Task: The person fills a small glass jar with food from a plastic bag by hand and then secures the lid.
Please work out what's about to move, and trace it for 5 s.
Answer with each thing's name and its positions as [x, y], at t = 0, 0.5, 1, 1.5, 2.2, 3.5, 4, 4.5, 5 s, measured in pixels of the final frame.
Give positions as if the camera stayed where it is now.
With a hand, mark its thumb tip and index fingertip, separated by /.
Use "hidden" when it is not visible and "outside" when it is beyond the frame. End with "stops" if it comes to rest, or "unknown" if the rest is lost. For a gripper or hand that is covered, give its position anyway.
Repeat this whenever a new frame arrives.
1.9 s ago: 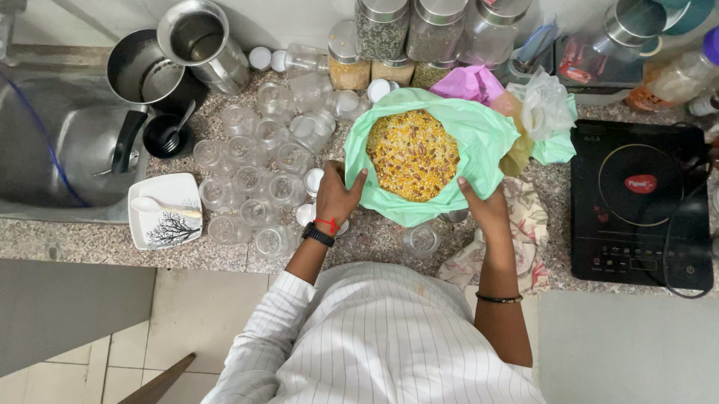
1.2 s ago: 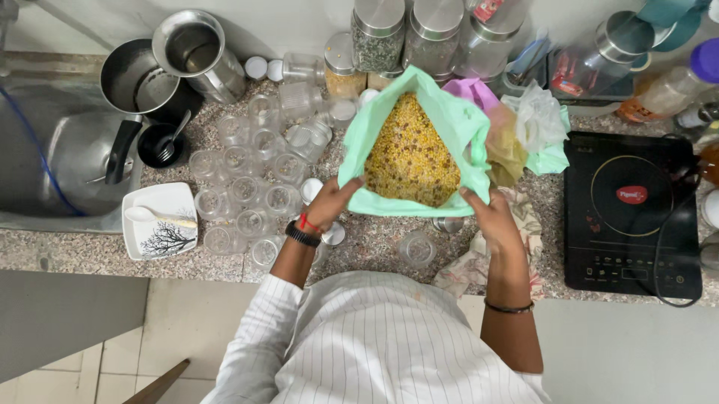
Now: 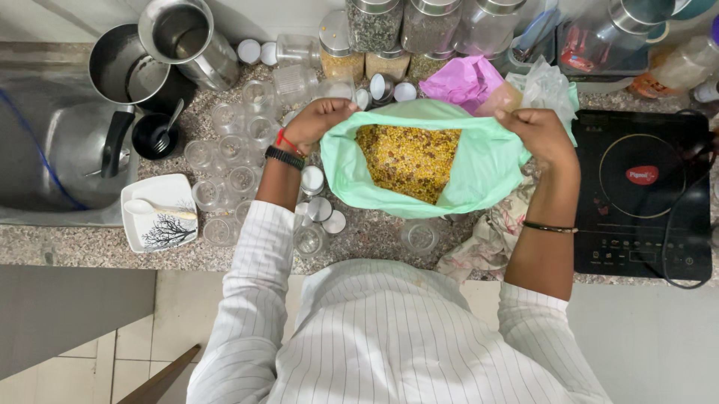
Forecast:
green plastic bag of mixed grains: [416, 159] [407, 156] [399, 160] [401, 159] [398, 168] [399, 158] [400, 159] [397, 150] [411, 154]
left hand: [354, 109]/[361, 116] [333, 156]/[300, 140] [336, 192]/[339, 188] [330, 194]/[319, 185] [338, 200]/[346, 199] [350, 114]/[342, 101] [396, 106]/[388, 106] [388, 75]/[380, 80] [387, 78]/[376, 83]
right hand: [502, 118]/[504, 131] [388, 128]/[376, 99] [350, 121]/[350, 116] [349, 101]/[346, 88] [358, 126]/[360, 123] [460, 105]/[473, 95] [469, 131]/[464, 133] [445, 150]/[468, 140] [486, 153]/[481, 146]

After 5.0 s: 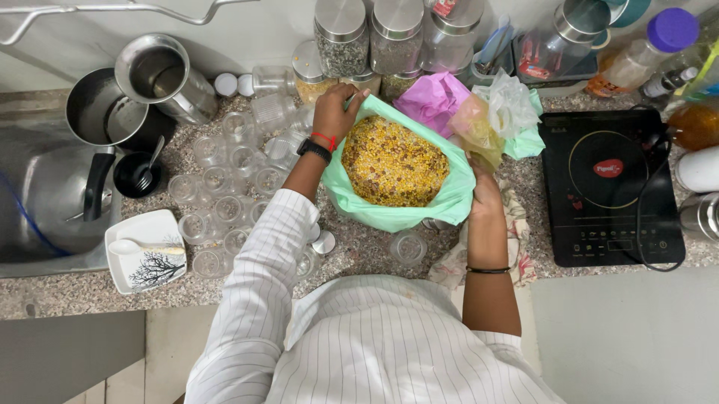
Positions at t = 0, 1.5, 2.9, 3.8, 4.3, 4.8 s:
left hand: [365, 93]/[355, 98] [450, 123]/[447, 114] [466, 123]/[451, 117] [358, 202]/[362, 204] [340, 203]/[340, 205] [335, 192]/[343, 192]
right hand: [467, 156]/[462, 151] [467, 191]/[458, 185] [454, 208]/[450, 196] [460, 205]/[448, 199] [470, 190]/[450, 196] [458, 194]/[450, 192]

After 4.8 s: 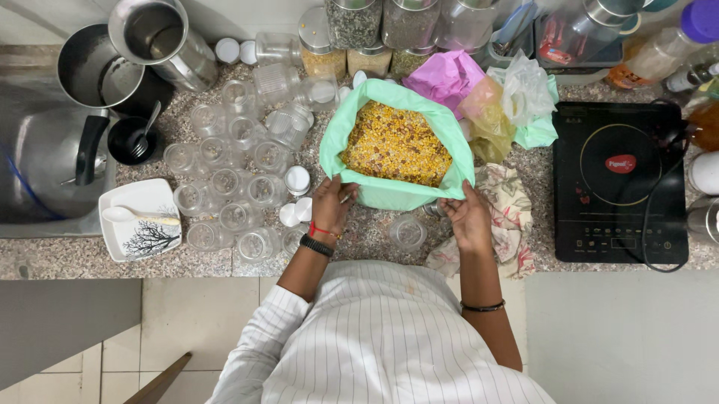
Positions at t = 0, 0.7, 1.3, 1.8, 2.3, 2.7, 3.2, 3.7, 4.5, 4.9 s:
green plastic bag of mixed grains: [397, 144] [389, 156] [391, 156] [392, 159] [391, 159] [389, 156] [396, 152] [403, 152] stops
left hand: [338, 176]/[346, 176] [337, 188]/[330, 178] [337, 186]/[346, 189] [347, 154]/[335, 142] [327, 144]/[328, 143] [321, 146]/[328, 150] [361, 119]/[356, 104] [412, 74]/[399, 92] [416, 86]/[407, 89] [418, 104]/[426, 89]
right hand: [465, 183]/[457, 181] [347, 139]/[331, 118] [336, 101]/[335, 96] [389, 115]/[379, 98] [395, 129]/[379, 100] [404, 96]/[397, 91] [449, 104]/[455, 102] [463, 116]/[456, 127] [449, 121]/[454, 115] [430, 184]/[442, 169]

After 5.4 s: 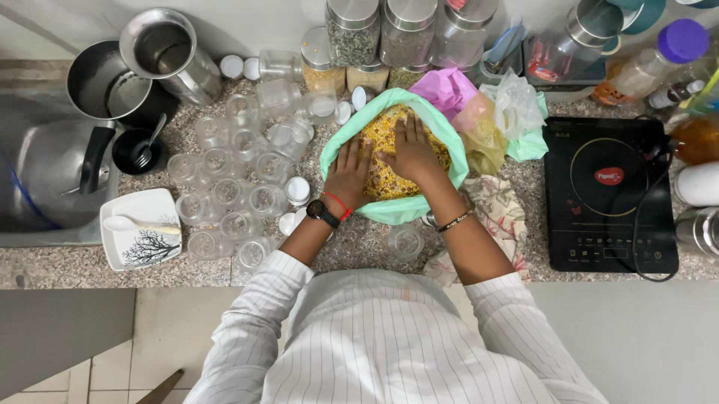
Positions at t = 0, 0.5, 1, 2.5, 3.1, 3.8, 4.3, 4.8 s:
small clear glass jar: [406, 241] [406, 241] [406, 241] [375, 166] stops
left hand: [375, 200]/[368, 141] [375, 193]/[369, 141] [376, 201]/[377, 187] [381, 191]/[361, 143] [383, 191]/[366, 147] stops
right hand: [381, 155]/[400, 120] [411, 168]/[401, 159] [412, 153]/[415, 141] [399, 131]/[400, 131] [441, 122]/[433, 139] [430, 114]/[421, 144] [421, 117]/[413, 150] [410, 119]/[405, 121]

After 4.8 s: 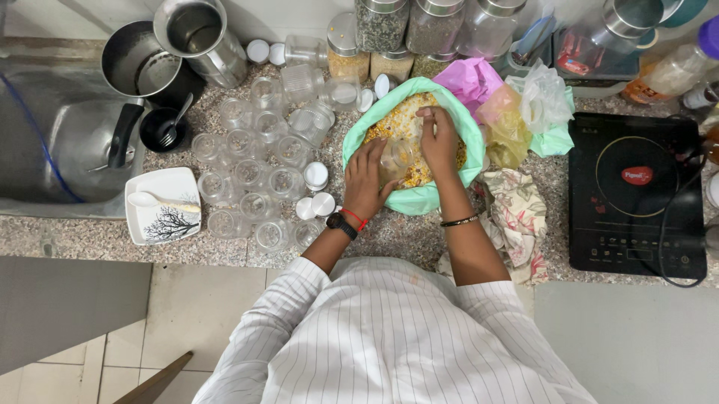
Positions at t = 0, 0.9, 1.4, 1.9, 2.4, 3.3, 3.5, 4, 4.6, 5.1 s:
right hand: [427, 111]/[422, 114] [460, 109]/[452, 129] [446, 104]/[436, 132] [445, 106]/[435, 136] [443, 107]/[434, 138] [433, 114]/[425, 149] [452, 105]/[446, 136] [412, 115]/[412, 102] [414, 125]/[414, 135] [458, 110]/[451, 129]

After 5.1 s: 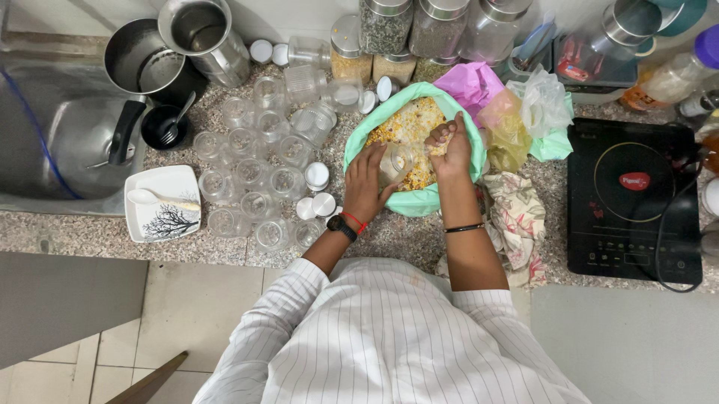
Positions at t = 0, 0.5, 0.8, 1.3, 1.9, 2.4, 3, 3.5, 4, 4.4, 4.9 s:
right hand: [461, 112]/[454, 131] [448, 111]/[443, 136] [446, 110]/[441, 139] [446, 109]/[441, 141] [446, 109]/[440, 142] [445, 110]/[438, 142] [444, 111]/[435, 144] [454, 110]/[446, 139] [438, 127]/[446, 112] [433, 125]/[433, 112] [454, 115]/[443, 135]

